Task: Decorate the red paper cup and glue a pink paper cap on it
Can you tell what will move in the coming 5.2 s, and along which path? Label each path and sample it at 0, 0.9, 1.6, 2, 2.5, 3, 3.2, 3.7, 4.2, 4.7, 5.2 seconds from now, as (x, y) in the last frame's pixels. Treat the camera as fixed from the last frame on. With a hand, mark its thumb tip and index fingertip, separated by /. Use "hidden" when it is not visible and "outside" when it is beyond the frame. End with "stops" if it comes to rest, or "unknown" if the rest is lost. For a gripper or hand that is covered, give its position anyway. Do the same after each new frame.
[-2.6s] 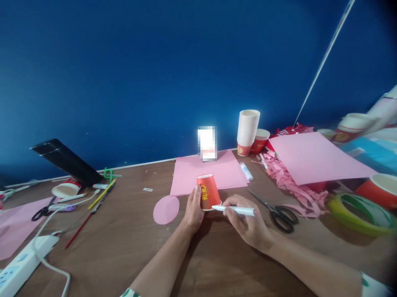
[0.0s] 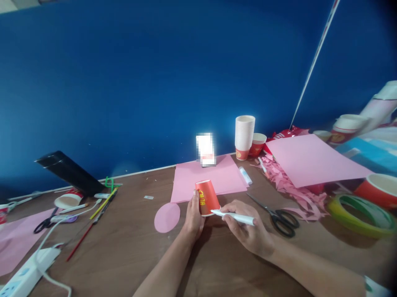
right hand: (228, 215)/(222, 214) (228, 215)/(223, 214) (227, 215)/(223, 215) (227, 215)/(223, 214) (227, 215)/(222, 212) (227, 215)/(223, 215) (227, 216)/(223, 217) (227, 213)/(224, 217) (231, 210)/(228, 216) (229, 210)/(229, 219) (231, 208)/(230, 215)

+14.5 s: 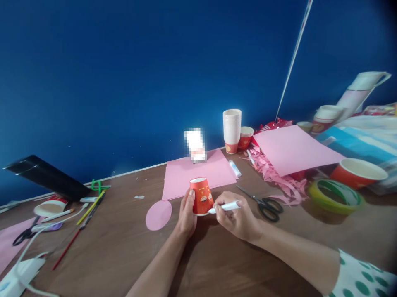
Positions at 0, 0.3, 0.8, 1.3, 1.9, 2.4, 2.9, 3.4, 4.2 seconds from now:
white marker pen: (225, 208) (225, 206) (226, 203) (226, 204) (225, 206) (226, 205) (225, 205) (226, 202) (226, 197)
left hand: (193, 191)/(200, 192) (195, 191)/(201, 189) (196, 192)/(202, 189) (195, 191)/(201, 190) (194, 192)/(201, 190) (194, 191)/(201, 191) (196, 192)/(200, 191) (197, 192)/(200, 191) (185, 189)/(195, 188)
right hand: (218, 204)/(219, 213) (218, 203)/(220, 212) (220, 200)/(220, 208) (219, 201)/(219, 208) (218, 202)/(219, 210) (218, 202)/(219, 210) (218, 203)/(219, 211) (219, 201)/(219, 207) (221, 195)/(215, 190)

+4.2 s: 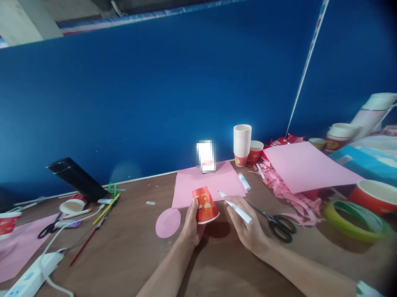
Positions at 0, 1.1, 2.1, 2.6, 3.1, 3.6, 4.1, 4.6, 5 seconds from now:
white marker pen: (237, 209) (225, 212) stops
left hand: (197, 198)/(206, 198) (194, 198)/(214, 201) (197, 198)/(214, 200) (196, 198)/(215, 201) (197, 198)/(215, 200) stops
right hand: (231, 207)/(225, 201) (221, 217)/(214, 201) stops

